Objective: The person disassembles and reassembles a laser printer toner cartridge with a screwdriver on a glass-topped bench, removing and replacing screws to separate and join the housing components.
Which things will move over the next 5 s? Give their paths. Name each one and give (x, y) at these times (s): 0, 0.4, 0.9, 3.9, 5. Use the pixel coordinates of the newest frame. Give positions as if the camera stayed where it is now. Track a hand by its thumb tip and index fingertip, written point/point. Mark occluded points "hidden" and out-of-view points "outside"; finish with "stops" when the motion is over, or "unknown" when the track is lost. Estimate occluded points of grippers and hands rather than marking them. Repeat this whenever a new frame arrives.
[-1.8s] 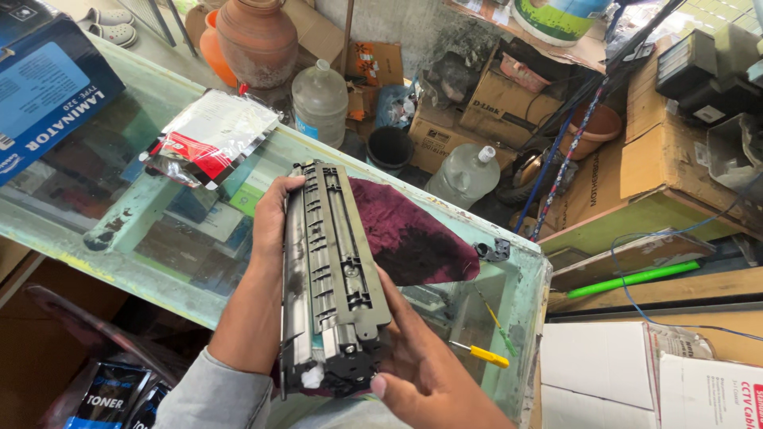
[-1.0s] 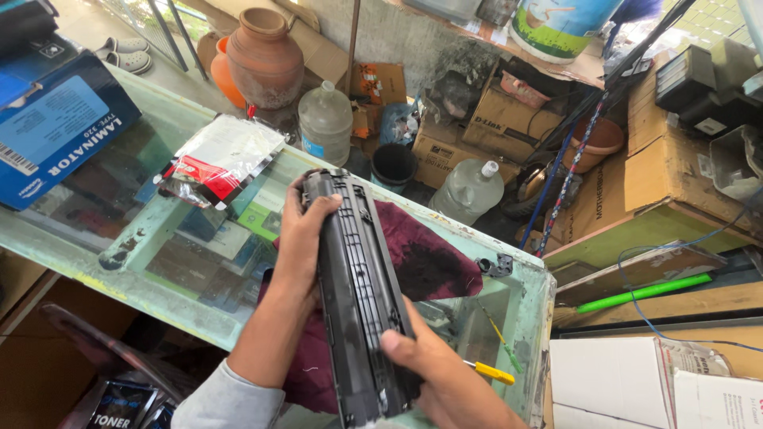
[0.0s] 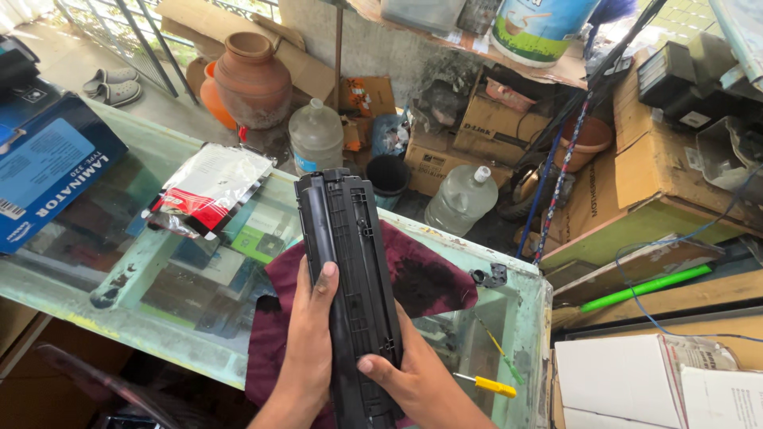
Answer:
black toner cartridge: (352, 298) (342, 290) (347, 340) (312, 295) (335, 301)
left hand: (324, 266)/(340, 246) (389, 364)/(346, 260) (392, 380)/(309, 286) (363, 338)/(397, 269) (388, 349)/(418, 269)
right hand: (360, 363)/(371, 294) (389, 340)/(432, 257) (397, 330)/(436, 266) (8, 76)/(26, 72) (413, 363)/(436, 275)

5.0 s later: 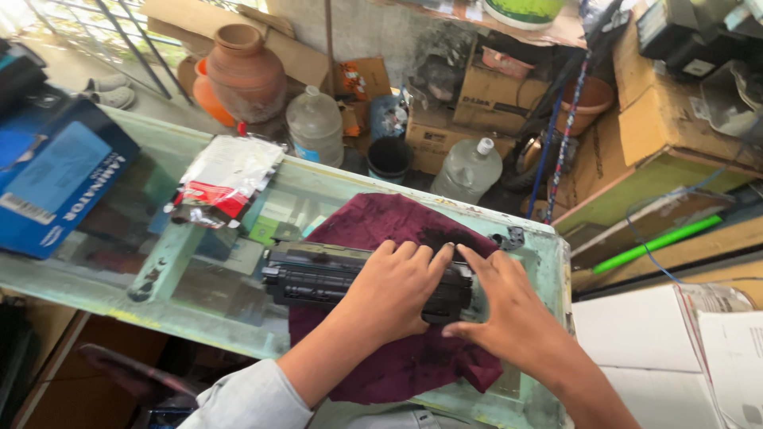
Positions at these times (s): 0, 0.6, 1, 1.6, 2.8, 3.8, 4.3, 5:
black toner cartridge: (367, 281) (370, 284) (383, 281) (387, 293) (405, 306) (385, 298) (390, 304) (434, 280)
left hand: (423, 323)/(446, 243) (326, 318)/(228, 235) (318, 326)/(236, 245) (349, 335)/(284, 254) (408, 348)/(350, 230) (318, 348)/(325, 259) (413, 346)/(428, 256) (413, 331)/(405, 312)
right hand: (449, 333)/(463, 247) (441, 330)/(448, 253) (453, 326)/(450, 251) (457, 336)/(452, 257) (442, 329)/(433, 253) (445, 331)/(456, 250) (553, 278)/(514, 249) (484, 241)/(420, 256)

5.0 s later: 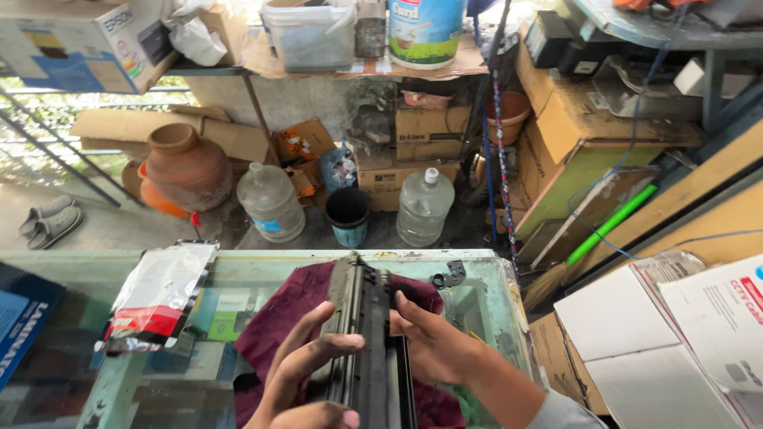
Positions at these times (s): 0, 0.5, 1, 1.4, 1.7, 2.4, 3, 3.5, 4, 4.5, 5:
black toner cartridge: (364, 352) (331, 372) (277, 374) (307, 385) (313, 385) (312, 385) (311, 382) (326, 382) (339, 406) (327, 413) (329, 414)
small metal spring: hidden hidden hidden hidden hidden (452, 347) (464, 337) hidden hidden hidden hidden
left hand: (344, 418)/(330, 402) (199, 405)/(219, 396) outside/(212, 398) outside/(272, 352) (355, 410)/(364, 317) (363, 402)/(371, 318) (365, 414)/(368, 322) (361, 387)/(377, 327) (368, 407)/(373, 346) outside/(371, 369) (372, 424)/(361, 368)
right hand: (407, 296)/(356, 324) (414, 312)/(373, 324) (395, 316)/(371, 321) (394, 338)/(382, 332) (423, 323)/(401, 331) (462, 345)/(452, 334) (466, 339)/(458, 332) (461, 335)/(453, 331) (459, 343)/(446, 337) (470, 351)/(460, 344) (486, 373)/(476, 367)

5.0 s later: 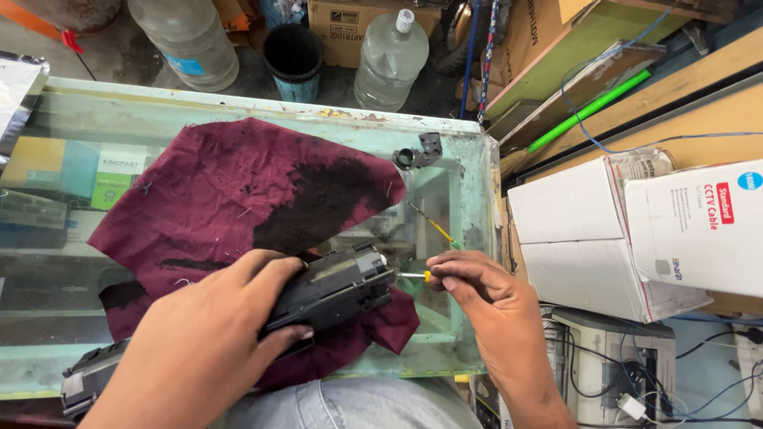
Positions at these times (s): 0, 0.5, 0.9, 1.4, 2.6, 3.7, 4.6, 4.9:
black toner cartridge: (236, 328) (238, 321) (235, 308) (220, 287) (229, 260) (232, 268) (229, 264) (226, 270)
small metal spring: hidden hidden (417, 277) (414, 273) (394, 230) (388, 223) stops
left hand: (296, 339)/(285, 269) (295, 326)/(278, 257) (296, 295)/(278, 229) (278, 262)/(258, 222) (299, 278)/(274, 213) (282, 289)/(266, 219) (289, 288)/(275, 205) (289, 296)/(272, 216)
right hand: (448, 281)/(436, 273) (439, 294)/(435, 279) (434, 284)/(427, 271) (427, 269)/(417, 256) (405, 234)/(393, 225) (398, 227)/(396, 221) (398, 237)/(402, 229) (397, 237)/(400, 229)

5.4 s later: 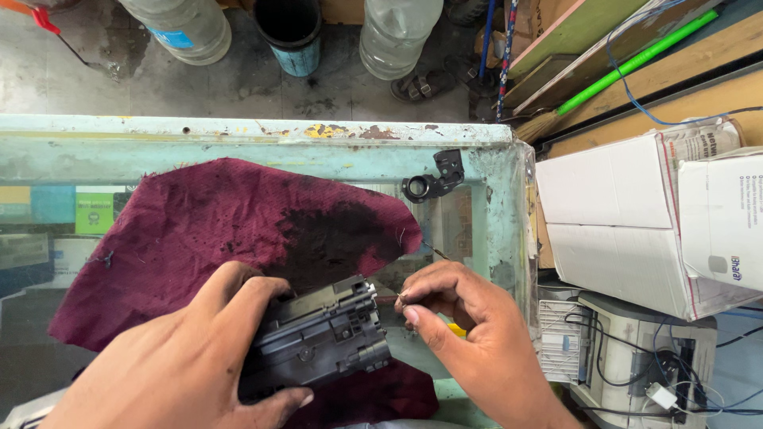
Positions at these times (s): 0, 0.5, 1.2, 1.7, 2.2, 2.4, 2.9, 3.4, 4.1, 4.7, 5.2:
black toner cartridge: (215, 369) (246, 397) (253, 414) outside outside outside outside outside outside outside outside
small metal spring: (402, 303) (411, 322) (429, 336) (430, 359) (430, 387) (414, 416) (422, 376) (421, 360) (414, 355) (419, 352) (432, 363)
left hand: (288, 402)/(268, 281) (271, 369)/(284, 326) (284, 403)/(285, 368) outside/(303, 406) outside/(308, 425) outside outside outside outside/(253, 384) outside/(296, 426) outside
right hand: (411, 317)/(408, 302) (418, 336)/(414, 318) (440, 351)/(435, 334) (441, 369)/(439, 356) (437, 401)/(435, 386) outside/(426, 415) (434, 385)/(432, 371) (434, 367)/(431, 357) (431, 364)/(429, 352) (429, 361)/(428, 343) (439, 370)/(433, 340)

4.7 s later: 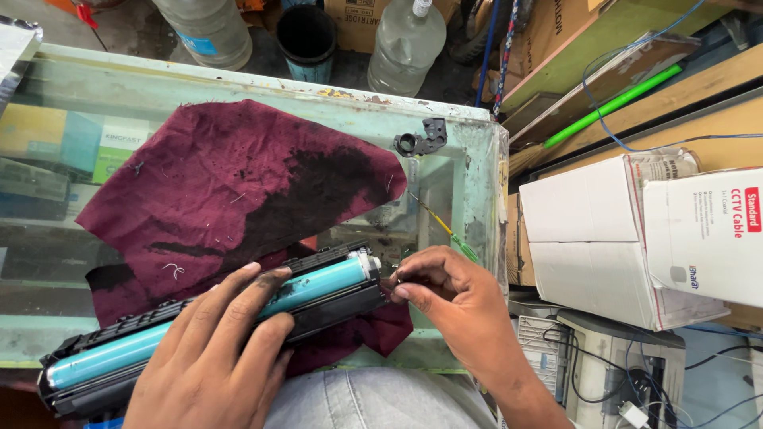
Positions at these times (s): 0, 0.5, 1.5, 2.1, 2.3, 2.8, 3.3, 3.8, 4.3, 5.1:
black toner cartridge: (215, 331) (221, 338) (230, 344) (225, 348) (225, 350) (220, 337) (220, 345) (209, 334) (211, 330) (211, 319)
small metal spring: (396, 281) (407, 288) (433, 300) (419, 287) (415, 285) (399, 277) (398, 279) (398, 279) (385, 287) (394, 278)
left hand: (283, 355)/(284, 313) (288, 353)/(282, 312) (287, 359)/(284, 302) (287, 381)/(290, 348) (288, 376)/(285, 341) (275, 361)/(270, 315) (288, 378)/(293, 344) (269, 336)/(270, 281) (265, 303)/(270, 259) (286, 326)/(270, 262)
right hand: (404, 290)/(404, 274) (412, 293)/(409, 270) (445, 305)/(440, 292) (435, 293)/(429, 283) (424, 293)/(427, 286) (407, 290)/(409, 279) (404, 288)/(410, 281) (408, 287)/(412, 280) (395, 293)/(396, 285) (405, 273)/(403, 269)

